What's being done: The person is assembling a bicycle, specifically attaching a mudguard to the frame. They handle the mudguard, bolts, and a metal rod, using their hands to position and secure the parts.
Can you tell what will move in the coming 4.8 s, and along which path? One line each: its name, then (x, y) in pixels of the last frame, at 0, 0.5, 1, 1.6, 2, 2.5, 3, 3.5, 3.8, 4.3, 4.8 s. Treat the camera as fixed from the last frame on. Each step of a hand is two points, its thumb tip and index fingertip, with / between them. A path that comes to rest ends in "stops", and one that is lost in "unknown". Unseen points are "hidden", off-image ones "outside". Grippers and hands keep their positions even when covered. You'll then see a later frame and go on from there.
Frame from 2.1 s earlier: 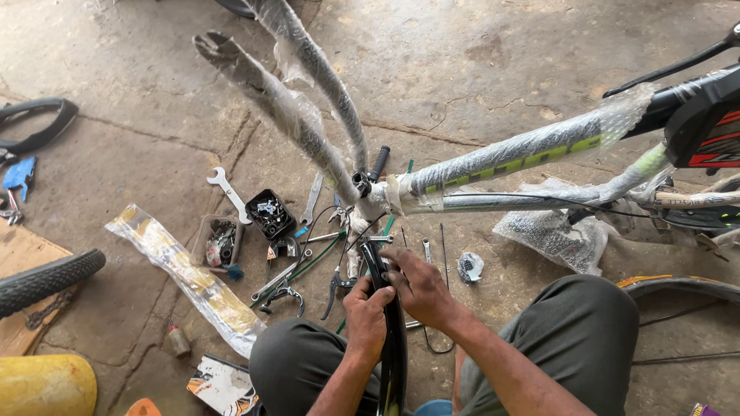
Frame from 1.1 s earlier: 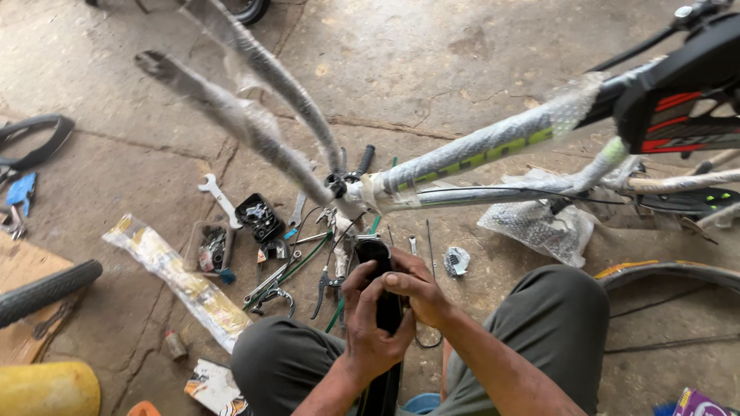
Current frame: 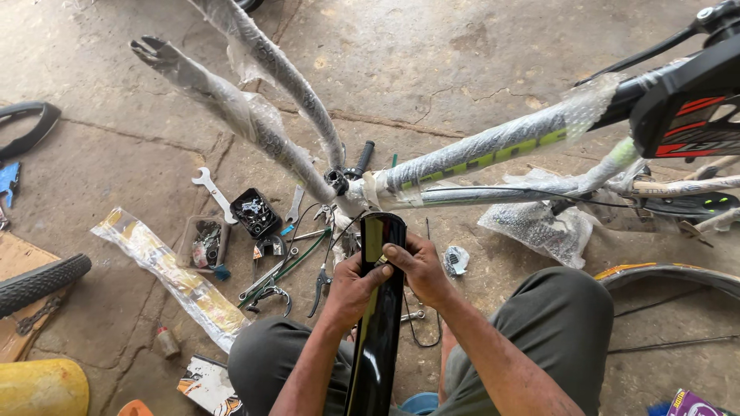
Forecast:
glossy black mudguard: (377, 329) (370, 333) (366, 332) (369, 349) (369, 356) (381, 383) (377, 383) (372, 384) stops
U-shaped metal stay rod: (430, 324) (430, 324) (430, 324) (402, 300) (451, 327) (411, 317) (374, 302) (365, 314) (348, 301) (348, 298) (357, 300)
left hand: (389, 268)/(391, 261) (383, 272)/(373, 251) (374, 273)/(375, 248) (381, 279)/(387, 258) (371, 276)/(376, 258) (389, 302)/(391, 290) (378, 298)/(381, 281) (369, 291)/(371, 280) (361, 287)/(362, 280) (362, 283)/(359, 275) (361, 281)/(358, 279)
right hand: (388, 248)/(380, 241) (451, 207)/(426, 219) (409, 250)/(410, 250) (405, 268)/(407, 263) (446, 272)/(450, 281) (459, 264)/(449, 260) (405, 278)/(397, 268) (386, 289)/(390, 282) (381, 292)/(375, 290) (380, 290)/(380, 284) (377, 289)/(376, 283)

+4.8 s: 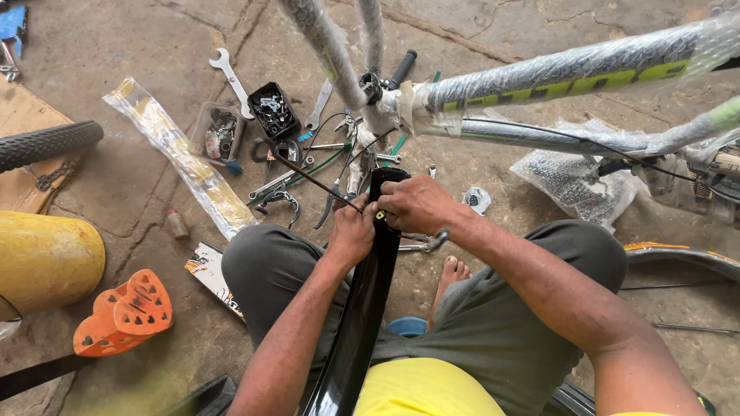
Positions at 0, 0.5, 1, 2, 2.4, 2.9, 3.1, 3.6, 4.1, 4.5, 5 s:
U-shaped metal stay rod: (372, 215) (360, 219) (371, 227) (353, 216) (353, 216) (327, 238) (336, 256) (340, 250) (341, 249) (338, 246) (335, 248)
left hand: (374, 202)/(372, 200) (375, 199)/(372, 199) (373, 193)/(370, 200) (362, 192)/(357, 202) (359, 205)/(361, 197) (360, 210)/(360, 205) stops
right hand: (389, 214)/(389, 208) (387, 214)/(393, 212) (390, 212)/(385, 206) (381, 233)/(383, 225) (396, 213)/(394, 207) (380, 207)/(371, 210) (376, 213)/(369, 214) (379, 219)/(372, 210) (382, 218)/(366, 218) (378, 216)/(364, 213) (380, 214)/(359, 209)

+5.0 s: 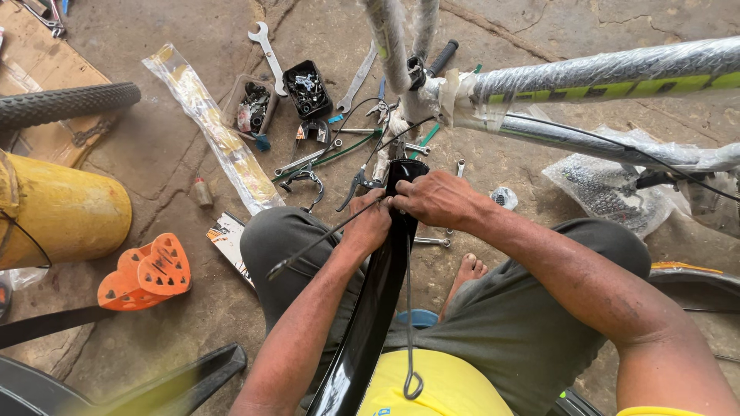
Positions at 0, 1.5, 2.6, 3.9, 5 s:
glossy black mudguard: (380, 294) (379, 290) (380, 288) (380, 282) (390, 264)
U-shaped metal stay rod: (384, 235) (380, 231) (378, 206) (410, 201) (363, 237)
left hand: (388, 201)/(388, 199) (397, 200)/(395, 200) (394, 192)/(389, 191) (399, 194)/(402, 199) (405, 194)/(406, 194)
right hand: (407, 205)/(387, 198) (413, 203)/(413, 198) (426, 212)/(409, 206) (410, 211)/(415, 205) (440, 198)/(433, 192)

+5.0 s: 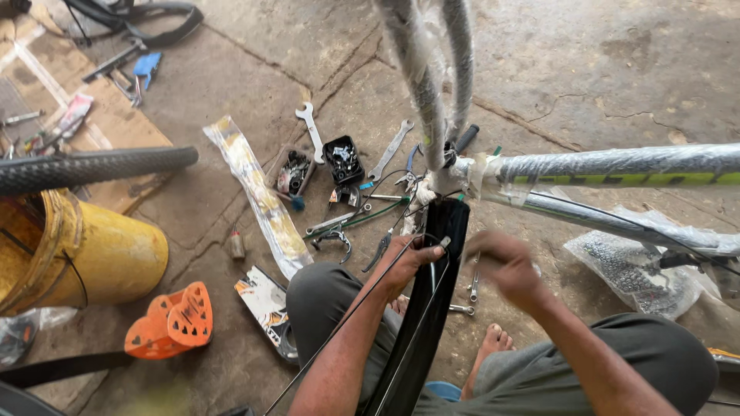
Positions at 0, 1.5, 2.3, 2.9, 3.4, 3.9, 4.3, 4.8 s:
glossy black mudguard: (424, 318) (423, 321) (421, 331) (422, 331) (419, 327) (423, 316) (395, 332) (383, 318)
U-shaped metal stay rod: (399, 289) (396, 300) (437, 280) (444, 248) (427, 278) (426, 299) (434, 287) (516, 225)
left hand: (441, 250)/(442, 251) (437, 258)/(439, 255) (433, 254)/(440, 252) (440, 256)/(443, 254) (437, 249)/(440, 250) (441, 252)/(443, 249) (434, 256)/(426, 247) (442, 233)/(437, 230)
right hand: (476, 256)/(469, 251) (403, 380)/(406, 367) (461, 314)/(459, 306) (480, 250)/(477, 242) (468, 295)/(461, 291) (460, 407)/(470, 390) (506, 344)/(499, 338) (588, 217)/(584, 218)

